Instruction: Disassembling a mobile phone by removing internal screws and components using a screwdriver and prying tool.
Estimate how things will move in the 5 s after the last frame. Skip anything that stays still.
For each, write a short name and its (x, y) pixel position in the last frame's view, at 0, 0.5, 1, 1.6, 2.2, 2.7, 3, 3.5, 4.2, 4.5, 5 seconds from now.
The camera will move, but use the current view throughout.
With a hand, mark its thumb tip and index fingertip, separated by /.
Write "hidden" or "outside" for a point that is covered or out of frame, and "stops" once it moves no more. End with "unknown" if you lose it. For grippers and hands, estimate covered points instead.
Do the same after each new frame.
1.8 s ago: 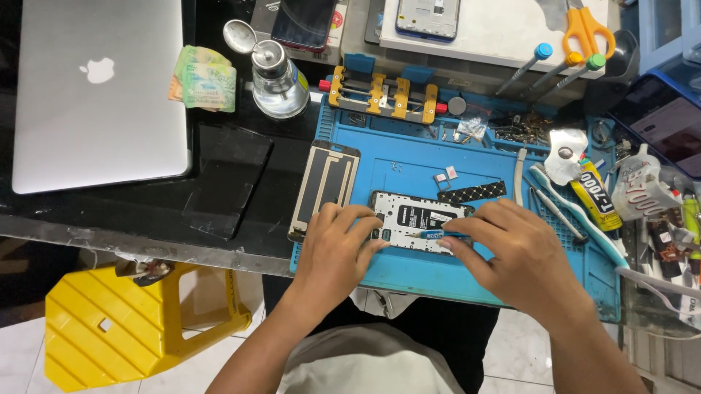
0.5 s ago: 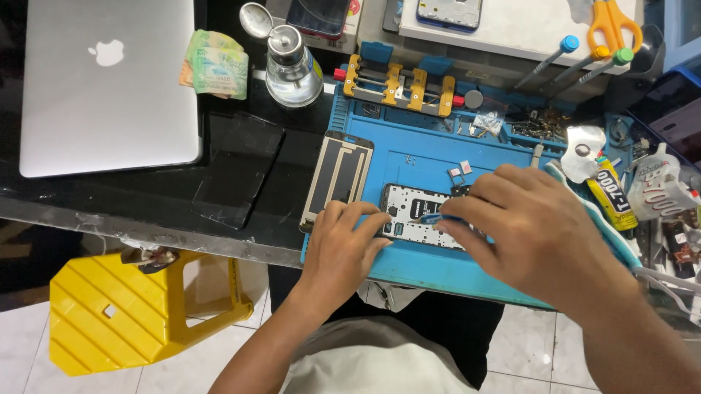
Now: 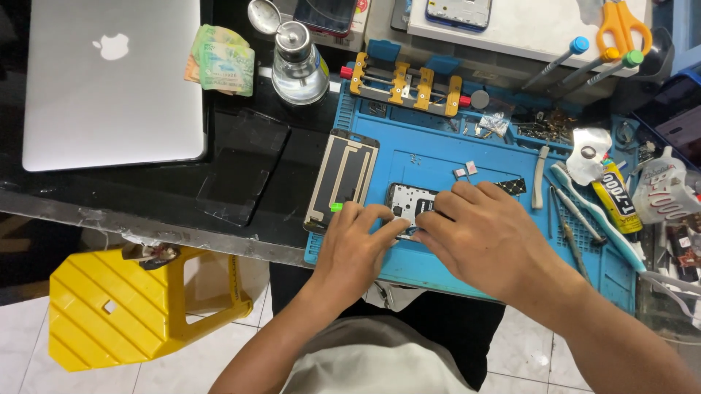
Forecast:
opened phone with exposed battery: (423, 211) (422, 211) (414, 209) (403, 207) (403, 202) (403, 212) (405, 204) (406, 202) (412, 208) stops
left hand: (382, 231)/(405, 224) (385, 235)/(400, 220) (390, 244)/(394, 201) (390, 239)/(391, 201) (390, 240)/(386, 196) (391, 242)/(384, 201) (390, 238)/(384, 199) (390, 241)/(387, 200) (387, 234)/(394, 233) stops
right hand: (419, 237)/(425, 227) (414, 235)/(428, 231) (411, 235)/(431, 242) (393, 242)/(422, 221) (409, 213)/(376, 202) (412, 222)/(375, 178) (416, 215)/(366, 188) (419, 225)/(366, 199) (414, 240)/(424, 230) (416, 237)/(426, 231) (422, 235)/(428, 233)

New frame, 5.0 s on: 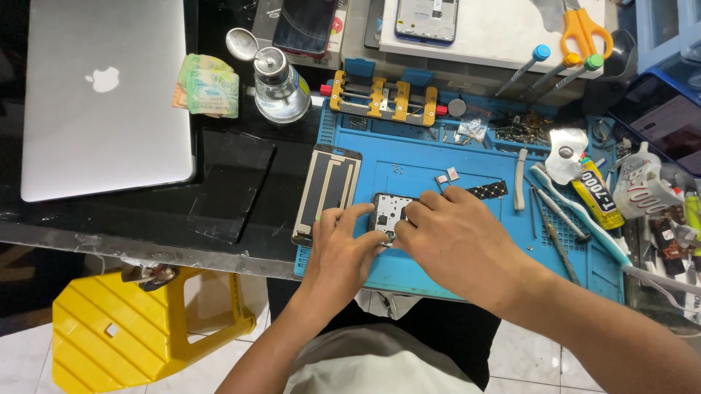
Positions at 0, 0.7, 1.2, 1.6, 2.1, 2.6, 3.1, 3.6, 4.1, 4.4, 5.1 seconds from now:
blue precision screwdriver: hidden hidden hidden (427, 221) (512, 206) (511, 205) (460, 238) (454, 242) stops
opened phone with exposed battery: (394, 214) (395, 216) (406, 218) (422, 225) (427, 225) stops
left hand: (374, 243)/(380, 243) (376, 245)/(383, 242) (380, 242)/(383, 238) (385, 216)/(382, 221) (402, 164)/(403, 163) (397, 158)/(401, 159) (396, 224)/(397, 209) (401, 246)/(403, 238) stops
right hand: (405, 241)/(410, 239) (416, 240)/(395, 238) (424, 238)/(405, 236) (443, 229)/(441, 220) (516, 219)/(518, 203) (513, 218)/(517, 203) (466, 242)/(466, 237) (460, 243)/(462, 239) stops

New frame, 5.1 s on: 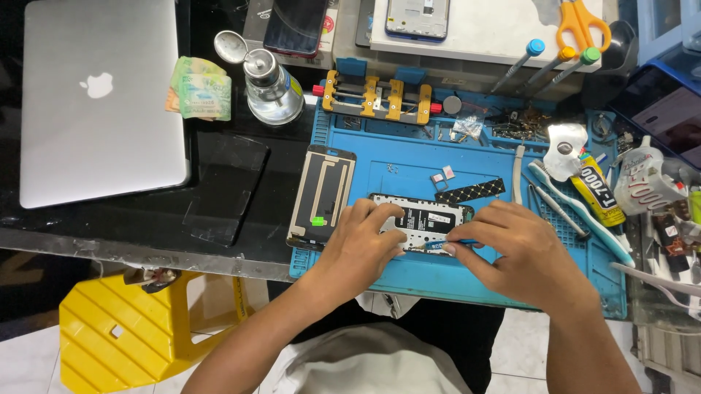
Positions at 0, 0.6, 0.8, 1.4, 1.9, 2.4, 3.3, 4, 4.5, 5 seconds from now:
blue precision screwdriver: (446, 245) (431, 248) (423, 248) (425, 246) hidden hidden (427, 244) (442, 237) (453, 223) (496, 215)
left hand: (399, 250)/(398, 243) (399, 251)/(400, 242) (399, 250)/(400, 243) (398, 241)/(411, 246) (397, 241)/(410, 245) (390, 240)/(408, 247) (387, 240)/(404, 245) (410, 232)/(411, 236) (406, 213)/(401, 211) (386, 160)/(390, 159)
right hand: (452, 246)/(453, 241) (439, 253)/(441, 251) (431, 253)/(432, 248) (432, 249)/(435, 244) (421, 250)/(438, 245) (430, 254)/(423, 248) (441, 248)/(438, 245) (457, 247)/(458, 241) (470, 233)/(468, 222) (500, 229)/(502, 216)

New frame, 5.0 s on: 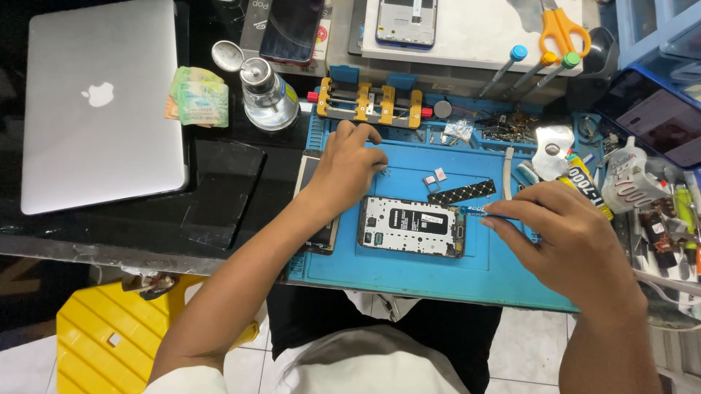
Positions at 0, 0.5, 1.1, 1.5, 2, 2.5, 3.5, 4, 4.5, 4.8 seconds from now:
blue precision screwdriver: (484, 212) (494, 214) (511, 220) (513, 221) (508, 227) (514, 232) (509, 229) (494, 241) (475, 229) (465, 226)
left hand: (379, 163)/(383, 161) (376, 162)/(382, 160) (373, 260)/(373, 192) (370, 260)/(371, 194) (369, 261)/(373, 194) (370, 262)/(373, 195) (368, 257)/(371, 194) (369, 257)/(369, 196) stops
right hand: (488, 226)/(490, 213) (501, 228)/(500, 209) (518, 223)/(523, 217) (521, 227)/(523, 217) (508, 239)/(511, 223) (515, 243)/(516, 224) (511, 242)/(514, 225) (509, 257)/(504, 241) (509, 238)/(491, 235) (472, 220)/(502, 230)

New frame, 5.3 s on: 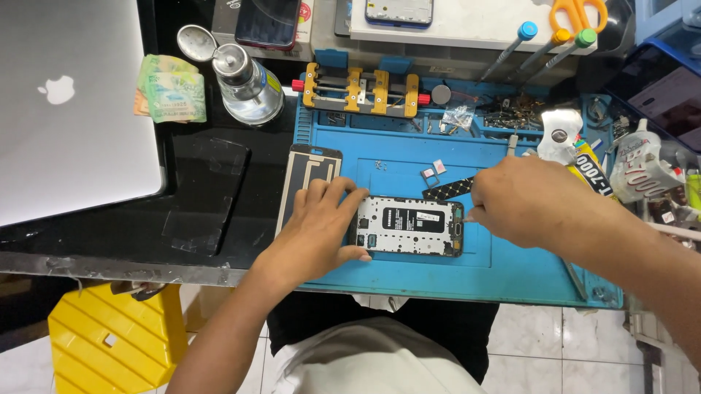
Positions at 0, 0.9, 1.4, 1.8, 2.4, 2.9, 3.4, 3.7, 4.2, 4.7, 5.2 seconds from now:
right hand: (472, 213)/(512, 224) (482, 215)/(499, 226) (459, 222)/(498, 231) (483, 226)/(495, 227) (510, 216)/(486, 222) (467, 215)/(489, 207) (472, 221)/(489, 221) (475, 219)/(520, 234) (490, 219)/(491, 227) (498, 217)/(486, 217) (502, 218)/(488, 214)

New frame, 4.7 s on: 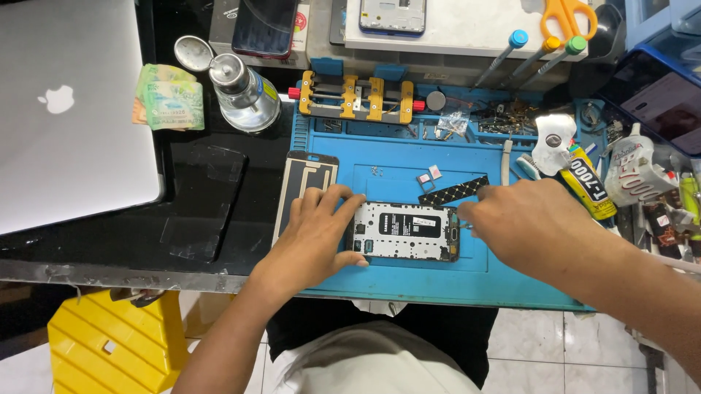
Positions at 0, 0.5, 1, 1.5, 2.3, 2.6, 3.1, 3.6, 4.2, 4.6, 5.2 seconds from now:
blue precision screwdriver: (467, 227) (468, 227) (467, 227) (467, 228) (469, 240) (465, 241) (462, 241) (468, 241) (464, 241) (463, 241) (479, 235)
right hand: (494, 222)/(483, 221) (499, 223)/(485, 218) (501, 226)/(483, 218) (508, 230)/(488, 227) (515, 241)/(496, 242) (510, 242)/(488, 247) (502, 241)/(501, 257) (476, 249)/(510, 257) (486, 257)/(492, 252) (487, 247)/(502, 252) (477, 241)/(463, 216)

